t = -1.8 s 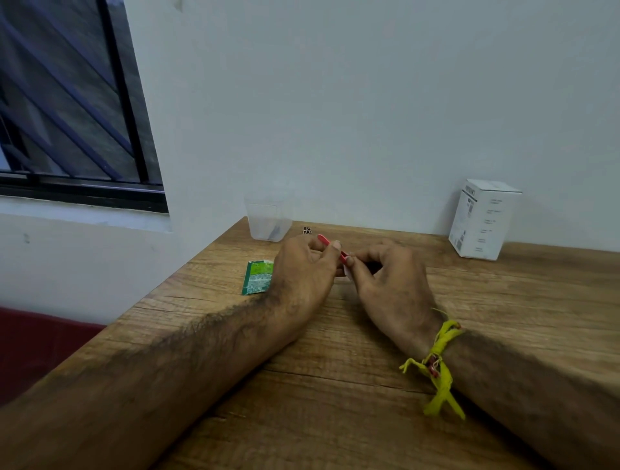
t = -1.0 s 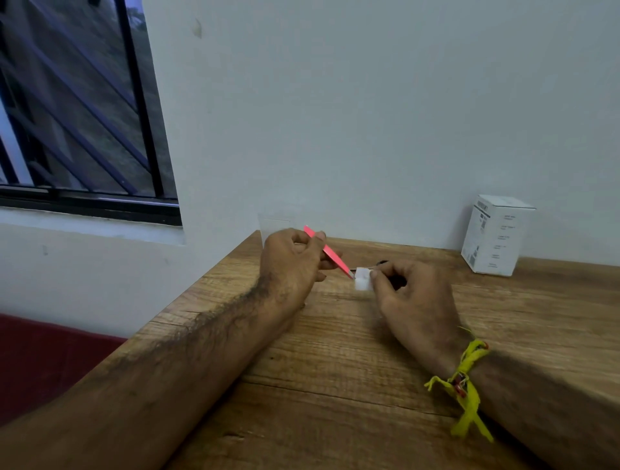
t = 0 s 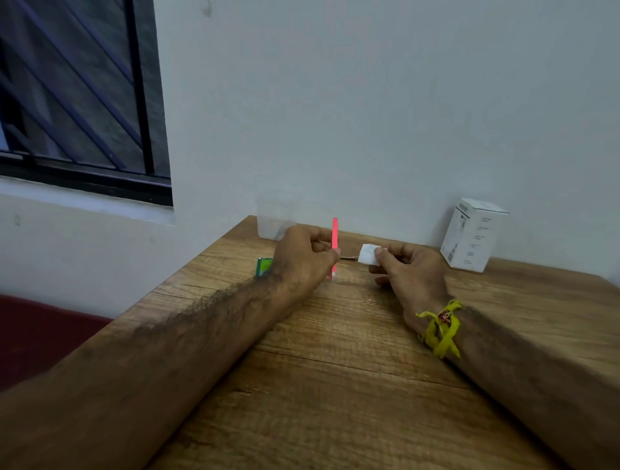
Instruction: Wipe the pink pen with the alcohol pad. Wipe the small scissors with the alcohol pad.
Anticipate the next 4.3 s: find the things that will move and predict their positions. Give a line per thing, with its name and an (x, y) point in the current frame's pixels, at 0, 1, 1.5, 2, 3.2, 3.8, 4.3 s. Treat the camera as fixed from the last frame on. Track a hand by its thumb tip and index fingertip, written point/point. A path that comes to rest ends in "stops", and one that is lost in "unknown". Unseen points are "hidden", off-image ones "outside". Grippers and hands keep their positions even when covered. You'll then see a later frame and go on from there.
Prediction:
pink pen-like tweezers: (335, 246) hidden hidden hidden (277, 229) stops
white alcohol pad: (369, 255) (367, 238) (380, 231) (391, 233) (384, 236) (385, 232) (379, 227)
small slim silver scissors: hidden (323, 243) (323, 243) hidden (336, 269) (358, 243) (362, 246)
left hand: (335, 251)/(332, 236) (272, 176)/(264, 171) (325, 222)/(319, 219) (329, 237)/(314, 231) (331, 277)/(319, 268) (347, 255)/(349, 248) (367, 268)/(361, 252)
right hand: (380, 248)/(376, 251) (375, 231)/(373, 234) (393, 226)/(391, 227) (405, 228)/(401, 230) (396, 231)/(393, 229) (396, 227)/(393, 228) (388, 224)/(386, 224)

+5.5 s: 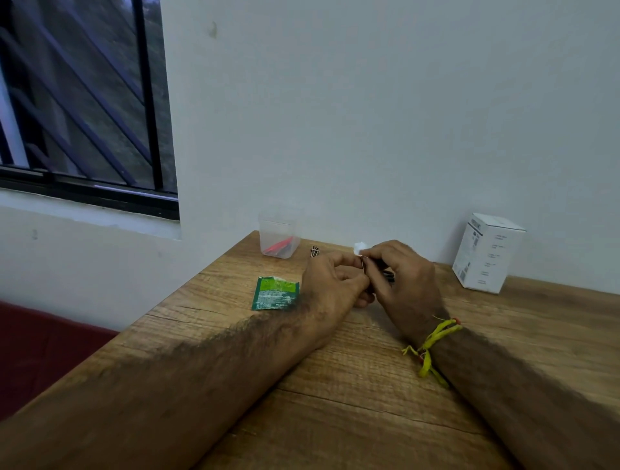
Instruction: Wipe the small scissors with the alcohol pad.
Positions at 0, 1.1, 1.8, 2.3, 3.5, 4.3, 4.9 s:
white alcohol pad: (359, 249) (364, 247) (359, 251) (358, 252) (352, 261) (353, 265) (346, 266)
small slim silver scissors: (363, 265) (367, 270) (364, 270) (360, 270) (352, 251) (349, 256) (341, 251)
left hand: (367, 282)/(366, 271) (371, 289)/(368, 278) (366, 288)/(367, 278) (358, 286)/(363, 277) (361, 283)/(351, 252) (345, 261)/(356, 263) (344, 252)/(342, 257)
right hand: (369, 259)/(364, 255) (371, 260)/(366, 255) (368, 262)/(363, 258) (365, 265)/(361, 262) (360, 274)/(352, 269) (360, 274)/(354, 274) (354, 277)/(348, 273)

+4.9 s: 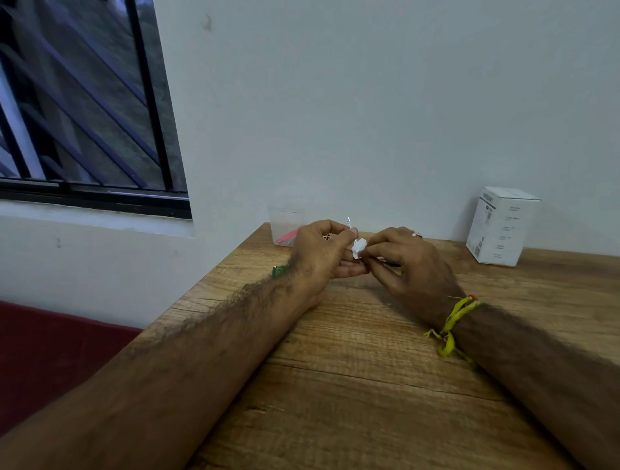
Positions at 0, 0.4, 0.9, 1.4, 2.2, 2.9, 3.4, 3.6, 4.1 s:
white alcohol pad: (358, 248) (360, 253) (365, 251) (363, 255) (355, 253) (376, 239) (382, 230) (370, 235) (363, 242)
small slim silver scissors: (353, 234) (356, 239) (356, 252) (352, 244) (353, 237) (349, 240) (366, 254) stops
left hand: (355, 234)/(354, 240) (359, 239)/(357, 242) (358, 243)/(355, 246) (353, 241)/(350, 243) (353, 236)/(348, 238) (352, 238)/(360, 244) (364, 255)/(372, 249) (373, 261)/(376, 251) (369, 261)/(373, 256)
right hand: (368, 258)/(361, 255) (370, 262)/(363, 258) (373, 256)/(368, 252) (369, 254)/(361, 245) (366, 260)/(358, 256) (385, 244)/(379, 239) (393, 233)/(389, 229) (380, 238)/(377, 236) (376, 245)/(370, 242)

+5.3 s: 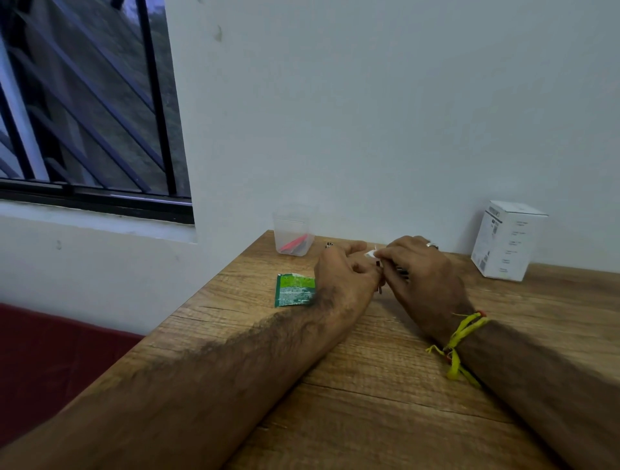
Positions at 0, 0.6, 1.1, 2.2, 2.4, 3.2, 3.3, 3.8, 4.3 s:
white alcohol pad: (372, 255) (368, 257) (361, 265) (353, 275) (352, 278) (352, 278) (352, 277) (356, 287) (364, 260)
small slim silver scissors: (378, 268) (374, 266) (365, 276) (354, 256) (351, 253) (351, 252) (349, 252) (350, 262) (344, 243)
left hand: (372, 272)/(366, 250) (371, 270)/(370, 254) (363, 250)/(362, 256) (348, 238)/(347, 245) (344, 234)/(344, 243) (341, 233)/(340, 241) (339, 233)/(339, 239) (347, 260)/(344, 254) (338, 248)/(342, 242)
right hand: (383, 260)/(377, 254) (381, 262)/(374, 257) (370, 269)/(363, 264) (368, 282)/(358, 274) (366, 284)/(356, 276) (367, 283)/(357, 277) (367, 282)/(358, 275) (371, 281)/(359, 278) (373, 260)/(368, 258)

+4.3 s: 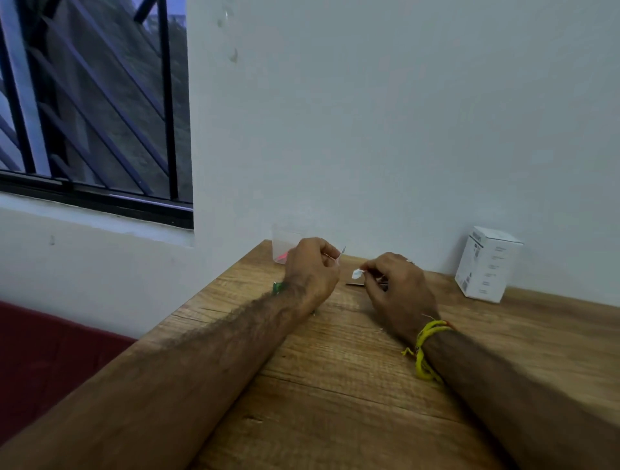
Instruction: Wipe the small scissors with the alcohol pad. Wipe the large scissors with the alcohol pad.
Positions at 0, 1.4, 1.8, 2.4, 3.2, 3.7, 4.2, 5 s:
white alcohol pad: (357, 273) (405, 253) (406, 254) (407, 254) (400, 253) (387, 250) (385, 249) (373, 257)
large black-handled scissors: (364, 285) (364, 285) (364, 285) (378, 287) (353, 270) (355, 274) (363, 278) (366, 283)
left hand: (333, 261)/(338, 255) (361, 256)/(363, 251) (366, 279)/(363, 267) (383, 293)/(375, 288) (360, 275)/(354, 267) (359, 281)/(352, 270) (369, 288)/(366, 272) (373, 287)/(370, 275)
right hand: (365, 274)/(361, 272) (414, 255)/(410, 251) (414, 256)/(411, 252) (417, 256)/(412, 251) (410, 258)/(405, 253) (395, 254)/(390, 249) (395, 251)/(390, 246) (383, 256)/(381, 253)

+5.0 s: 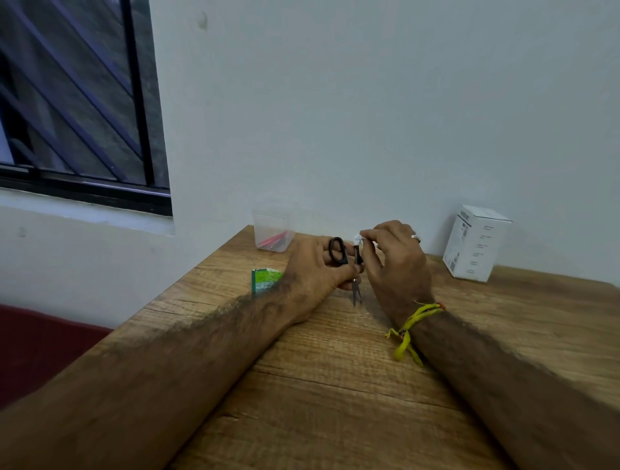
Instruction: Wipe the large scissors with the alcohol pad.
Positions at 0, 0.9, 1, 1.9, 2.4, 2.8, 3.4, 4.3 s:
white alcohol pad: (357, 239) (347, 254) (350, 253) (353, 253) (354, 252) (364, 245) (365, 240) (347, 240)
left hand: (358, 270)/(355, 258) (359, 267)/(353, 255) (358, 267)/(352, 253) (355, 266)/(354, 251) (354, 268)/(351, 251) (358, 269)/(358, 253) (363, 271)/(360, 255) (361, 270)/(369, 259)
right hand: (368, 238)/(366, 235) (358, 254)/(356, 251) (359, 253)/(357, 249) (359, 257)/(355, 253) (364, 253)/(359, 251) (371, 247)/(370, 246) (375, 241)/(373, 241) (356, 240)/(355, 244)

